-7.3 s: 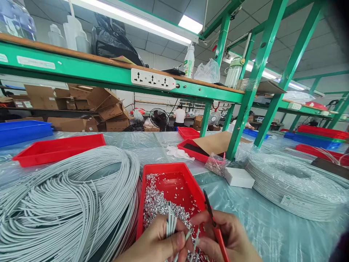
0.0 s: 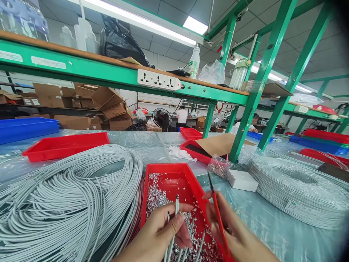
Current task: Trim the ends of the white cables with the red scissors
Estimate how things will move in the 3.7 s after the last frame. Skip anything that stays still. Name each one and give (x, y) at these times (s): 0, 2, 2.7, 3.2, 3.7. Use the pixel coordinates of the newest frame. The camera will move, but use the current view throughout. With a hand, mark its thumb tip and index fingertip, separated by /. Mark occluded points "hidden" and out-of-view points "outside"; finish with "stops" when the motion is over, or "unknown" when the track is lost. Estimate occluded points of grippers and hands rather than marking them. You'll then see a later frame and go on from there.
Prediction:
red-handled scissors: (217, 211) hidden (225, 220) (217, 228) (221, 227)
bunch of white cables: (173, 229) (165, 225) (165, 228) (170, 233) (170, 235)
left hand: (188, 210)/(188, 213) (186, 211)/(184, 230) (186, 216)/(184, 231) (191, 230)/(189, 242) (195, 237)/(185, 244)

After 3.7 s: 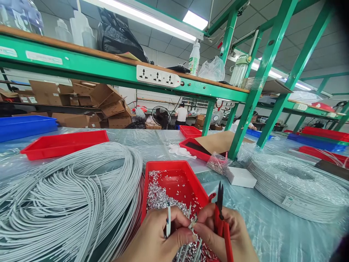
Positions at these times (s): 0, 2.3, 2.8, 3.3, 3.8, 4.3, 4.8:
red-handled scissors: (221, 221) hidden hidden (213, 230) (217, 216) (215, 217) (215, 212)
bunch of white cables: (170, 230) (169, 220) (172, 225) (178, 228) (175, 228) (174, 228) (168, 220)
left hand: (195, 232)/(185, 238) (195, 227)/(180, 220) (191, 222)/(181, 228) (197, 228)/(187, 242) (192, 224)/(186, 238) (191, 222)/(182, 240) (189, 215)/(183, 225)

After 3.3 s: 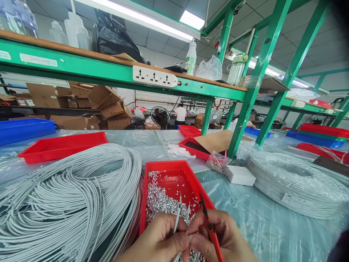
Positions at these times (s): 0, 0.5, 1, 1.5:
red-handled scissors: (210, 230) (215, 216) (213, 217) (213, 212)
bunch of white cables: (176, 229) (173, 229) (172, 228) (167, 221)
left hand: (195, 229)/(186, 242) (190, 224)/(184, 238) (189, 222)/(181, 241) (187, 216)/(182, 225)
right hand: (187, 253)/(190, 236) (184, 243)/(197, 231) (183, 238)/(191, 228) (179, 232)/(192, 230)

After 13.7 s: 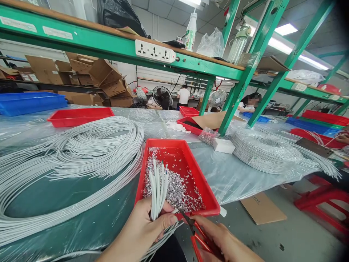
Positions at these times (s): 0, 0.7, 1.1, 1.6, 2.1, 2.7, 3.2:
red-handled scissors: hidden (203, 225) (201, 220) (205, 214) (199, 178) (212, 187) (203, 217)
bunch of white cables: (157, 204) (167, 214) (166, 212) (170, 209) (168, 203) (168, 204) (162, 206)
left hand: (179, 214)/(169, 218) (183, 225)/(183, 240) (183, 216)/(182, 234) (183, 216)/(180, 232) (176, 206)/(178, 213) (183, 189)/(182, 197) (183, 201)/(177, 209)

